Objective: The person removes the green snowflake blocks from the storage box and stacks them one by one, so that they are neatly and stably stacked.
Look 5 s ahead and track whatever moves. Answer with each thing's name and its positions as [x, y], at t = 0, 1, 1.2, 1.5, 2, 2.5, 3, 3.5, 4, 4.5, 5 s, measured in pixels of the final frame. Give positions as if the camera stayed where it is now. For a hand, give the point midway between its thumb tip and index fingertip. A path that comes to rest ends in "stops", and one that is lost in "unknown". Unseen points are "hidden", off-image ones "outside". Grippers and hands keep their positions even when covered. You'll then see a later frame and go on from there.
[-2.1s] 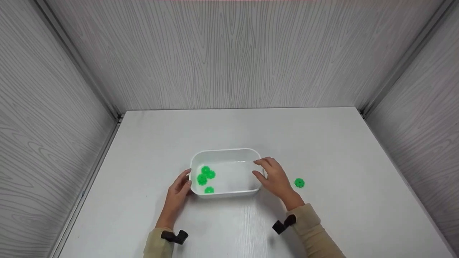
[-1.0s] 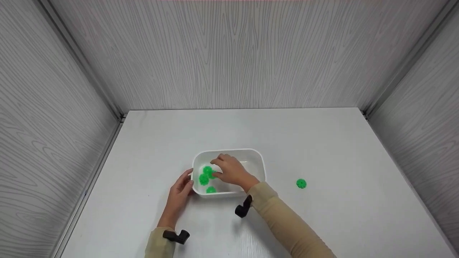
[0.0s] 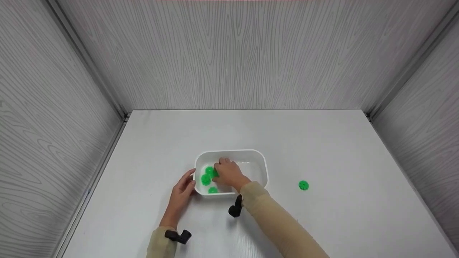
green snowflake block: [214, 174] [219, 169] [223, 168] [229, 169] [241, 172] [259, 172] [277, 177] [294, 179] [304, 183] stops
right hand: [212, 172] [217, 166] [220, 166] [225, 166] [238, 168] [256, 169] [274, 173] [291, 176] [301, 180] stops

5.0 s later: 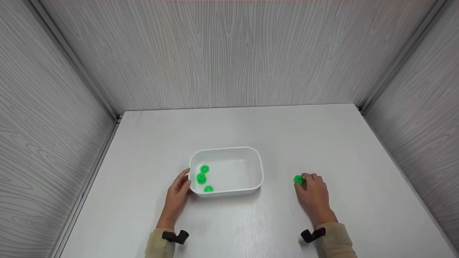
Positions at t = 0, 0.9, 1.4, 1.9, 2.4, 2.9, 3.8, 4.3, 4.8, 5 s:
right hand: [296, 175] [286, 165] [270, 162] [248, 160] [230, 162] [214, 166] [199, 173] stops

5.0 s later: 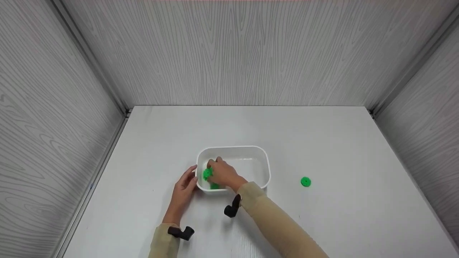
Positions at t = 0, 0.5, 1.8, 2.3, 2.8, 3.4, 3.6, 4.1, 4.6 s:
green snowflake block: [208, 173] [214, 172] [241, 168] [253, 169] [269, 170] [287, 177] [293, 179] [305, 181] [307, 180]
right hand: [205, 170] [210, 169] [237, 166] [249, 166] [265, 167] [284, 174] [289, 175] [301, 178] [303, 177]

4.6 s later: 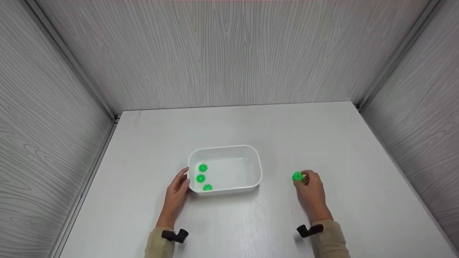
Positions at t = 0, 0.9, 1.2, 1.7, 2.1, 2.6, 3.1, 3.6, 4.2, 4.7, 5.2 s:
right hand: [294, 173] [295, 173] [289, 171] [275, 169] [262, 168] [244, 162] [225, 160] [208, 163] [199, 171] [198, 175] [197, 177]

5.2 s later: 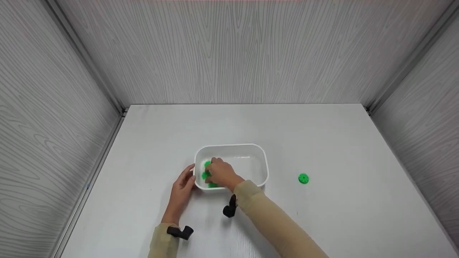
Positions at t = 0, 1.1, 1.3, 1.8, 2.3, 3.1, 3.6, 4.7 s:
green snowflake block: [206, 175] [208, 169] [209, 167] [217, 165] [227, 167] [244, 167] [256, 172] [293, 181]
right hand: [203, 174] [204, 167] [205, 165] [214, 163] [224, 165] [241, 165] [252, 169] [289, 178]

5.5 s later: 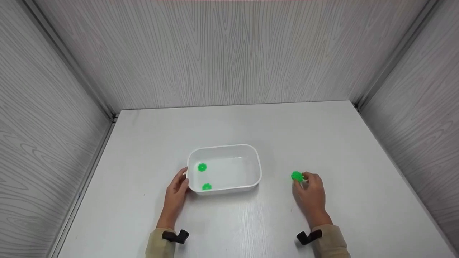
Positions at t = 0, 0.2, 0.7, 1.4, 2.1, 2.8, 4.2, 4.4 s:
right hand: [295, 174] [294, 172] [293, 171] [295, 171] [283, 165] [257, 155] [205, 157] [201, 159]

